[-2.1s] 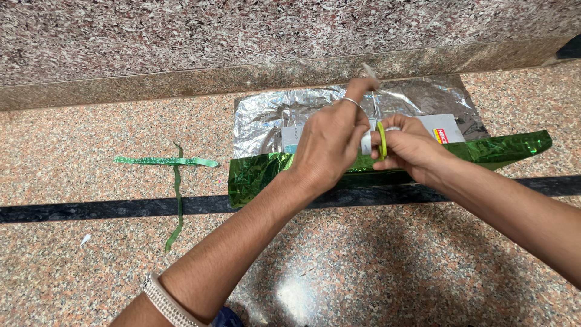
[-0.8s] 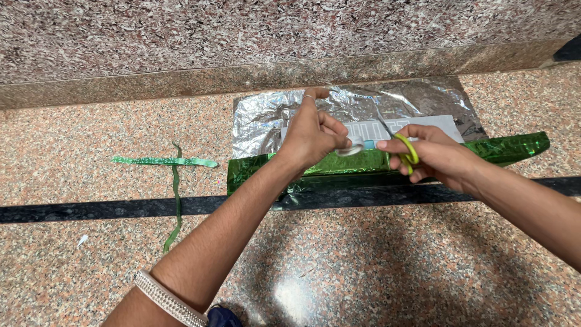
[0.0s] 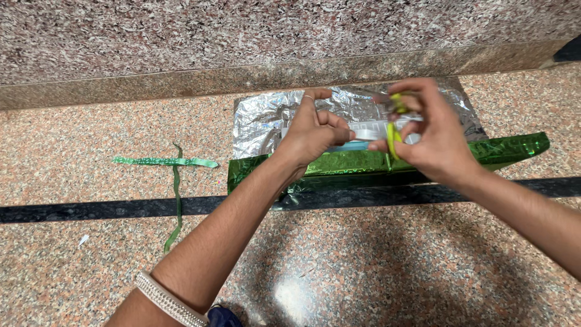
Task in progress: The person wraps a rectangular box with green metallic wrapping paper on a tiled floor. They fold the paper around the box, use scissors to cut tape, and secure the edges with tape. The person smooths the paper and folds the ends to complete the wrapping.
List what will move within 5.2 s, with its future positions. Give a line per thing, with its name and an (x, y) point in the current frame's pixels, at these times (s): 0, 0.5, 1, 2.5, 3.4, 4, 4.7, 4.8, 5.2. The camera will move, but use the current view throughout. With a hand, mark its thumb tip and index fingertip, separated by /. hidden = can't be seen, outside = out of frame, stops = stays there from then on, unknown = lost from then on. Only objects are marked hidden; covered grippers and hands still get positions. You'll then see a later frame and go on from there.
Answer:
yellow-green handled scissors: (393, 116) (383, 133) (374, 133) (410, 163) (403, 157) (399, 153) (343, 132) (318, 129) (245, 162)
small roll of clear tape: (366, 135) (363, 140) hidden (377, 117) (389, 109) (381, 103) (311, 130) (288, 136) (229, 176)
piece of clear tape: hidden hidden hidden (358, 82) (364, 73) (360, 64) hidden hidden hidden
left hand: (348, 137)/(329, 97) (351, 145)/(333, 107) (358, 147)/(352, 101) (331, 75)/(364, 85) (337, 86)/(380, 80) (337, 88)/(377, 68) (279, 104)/(310, 96) (256, 109)/(286, 105) (209, 149)/(221, 146)
right hand: (374, 146)/(392, 96) (395, 133)/(378, 111) (380, 135)/(365, 115) (418, 144)/(393, 168) (412, 153)/(375, 155) (391, 162)/(401, 156) (324, 144)/(328, 103) (300, 147)/(302, 108) (230, 176)/(241, 151)

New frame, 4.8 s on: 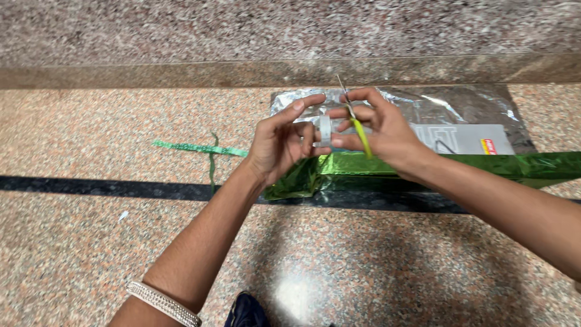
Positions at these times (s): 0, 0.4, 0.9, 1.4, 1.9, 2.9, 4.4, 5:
yellow-green handled scissors: (357, 125) (276, 154) (244, 185) (243, 183) (234, 183) (233, 178) stops
small roll of clear tape: (325, 130) (260, 166) (230, 186) (237, 190) (244, 194) (241, 188) stops
green metallic wrapping paper: (381, 166) (381, 166) (381, 166) (381, 166) (381, 166) (383, 117) (385, 123) (398, 164)
left hand: (297, 101)/(324, 99) (244, 138)/(254, 136) (238, 192)/(219, 175) (220, 172)/(223, 167) (233, 183)/(214, 171) (346, 113)/(351, 94) (354, 103)/(368, 61) (311, 100)/(342, 68)
right hand: (337, 143)/(341, 103) (261, 167)/(272, 143) (242, 199)/(253, 178) (251, 189)/(252, 175) (259, 192)/(242, 185) (398, 104)/(390, 94) (420, 103)/(419, 89) (506, 106)/(511, 96)

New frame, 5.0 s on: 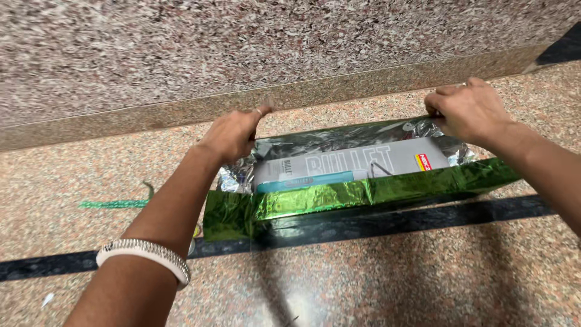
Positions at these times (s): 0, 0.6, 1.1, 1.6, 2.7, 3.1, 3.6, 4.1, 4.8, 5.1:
green metallic wrapping paper: (350, 191) (357, 184) (359, 183) (360, 183) (383, 181) (380, 180) (369, 181) (363, 167) (366, 172) (364, 171)
piece of clear tape: hidden hidden hidden hidden (260, 161) (261, 170) (261, 172) (260, 174) (265, 174) (259, 174)
left hand: (246, 143)/(272, 108) (230, 195)/(275, 163) (238, 201)/(275, 176) (243, 203)/(284, 178) (242, 210)/(255, 162) (294, 213)/(263, 166) (281, 219)/(256, 179) (271, 228)/(267, 175) (269, 229)/(273, 176) (263, 225)/(279, 173)
right hand: (435, 123)/(438, 113) (480, 157)/(461, 147) (488, 182)/(466, 168) (496, 185)/(483, 170) (314, 230)/(287, 201) (316, 223)/(292, 197) (295, 197)/(288, 189) (288, 188)/(278, 193) (283, 188)/(284, 191) (288, 194)/(282, 198)

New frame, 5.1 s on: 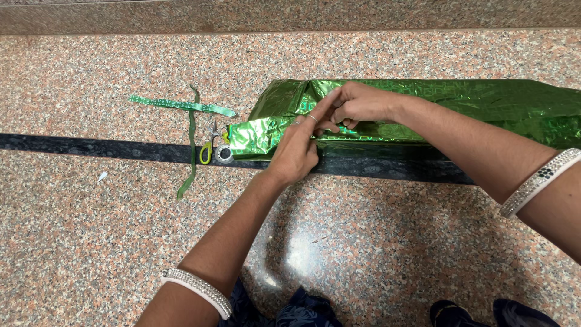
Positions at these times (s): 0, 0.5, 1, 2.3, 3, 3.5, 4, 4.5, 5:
green metallic wrapping paper: (431, 102) (426, 102) (412, 118) (419, 111) (410, 121) stops
piece of clear tape: (311, 88) (302, 86) hidden hidden (272, 72) (298, 78) (316, 84) hidden hidden
piece of clear tape: (332, 123) (330, 123) (324, 123) (326, 112) (328, 105) (330, 102) (326, 102) stops
left hand: (306, 143)/(335, 88) (310, 140)/(309, 83) (311, 120)/(295, 107) (309, 111)/(300, 102) (285, 127)/(267, 75) (283, 129)/(294, 72) (294, 119)/(315, 79) (263, 122)/(237, 88) (292, 140)/(268, 95)
right hand: (334, 119)/(327, 122) (330, 120)/(329, 119) (324, 133)/(324, 121) (332, 105)/(327, 107) (335, 97)/(335, 97) (339, 95)/(340, 94) (334, 97)/(337, 95) stops

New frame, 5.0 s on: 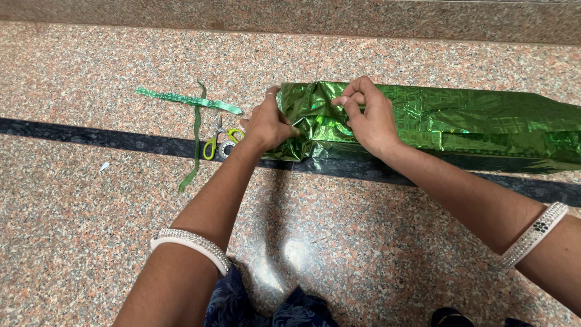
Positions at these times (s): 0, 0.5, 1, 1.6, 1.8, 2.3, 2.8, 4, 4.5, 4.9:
green metallic wrapping paper: (418, 124) (417, 123) (419, 122) (417, 121) (412, 120) (412, 120) (411, 120) (407, 118) (413, 116) (411, 117)
piece of clear tape: hidden hidden (330, 72) (320, 82) (315, 76) (308, 75) (309, 74) (303, 72) hidden hidden
piece of clear tape: (336, 104) (331, 105) (337, 102) (329, 100) (323, 107) (326, 102) (324, 104) (319, 124) hidden hidden
left hand: (297, 135)/(276, 90) (266, 119)/(252, 102) (310, 120)/(330, 68) (300, 122)/(320, 80) (303, 118)/(314, 76) (309, 115)/(307, 78) (312, 114)/(308, 76) (307, 113)/(305, 73) (308, 101)/(306, 83) (314, 110)/(307, 85)
right hand: (345, 98)/(347, 95) (343, 102)/(342, 98) (344, 100)/(347, 96) (338, 101)/(339, 96) (327, 105)/(329, 101) (330, 101)/(331, 97) (328, 101)/(331, 99) (324, 140)/(319, 119) (352, 106)/(330, 106) (367, 141)/(323, 132)

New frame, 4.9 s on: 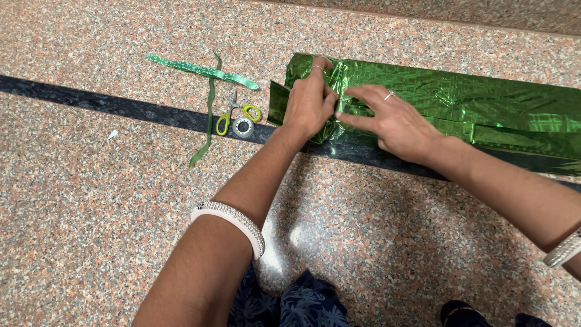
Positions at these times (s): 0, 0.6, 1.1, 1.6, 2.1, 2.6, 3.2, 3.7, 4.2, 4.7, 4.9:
green metallic wrapping paper: (436, 109) (439, 107) (447, 108) (425, 107) (403, 109) (412, 112) (410, 116) (428, 115) (419, 113) stops
piece of clear tape: hidden hidden (368, 81) (416, 73) (483, 79) (529, 110) (572, 106) (580, 108) (573, 104) stops
left hand: (332, 95)/(327, 67) (336, 106)/(331, 69) (362, 127)/(370, 77) (403, 141)/(415, 73) (477, 151)/(485, 76) (511, 165)/(534, 105) (527, 174)/(570, 103) (535, 170)/outside (526, 165)/(578, 99) stops
right hand: (385, 131)/(340, 118) (383, 123)/(349, 110) (366, 148)/(381, 92) (407, 151)/(437, 101) (479, 140)/(506, 99) (574, 141)/outside outside outside (564, 152)/(569, 127) outside outside

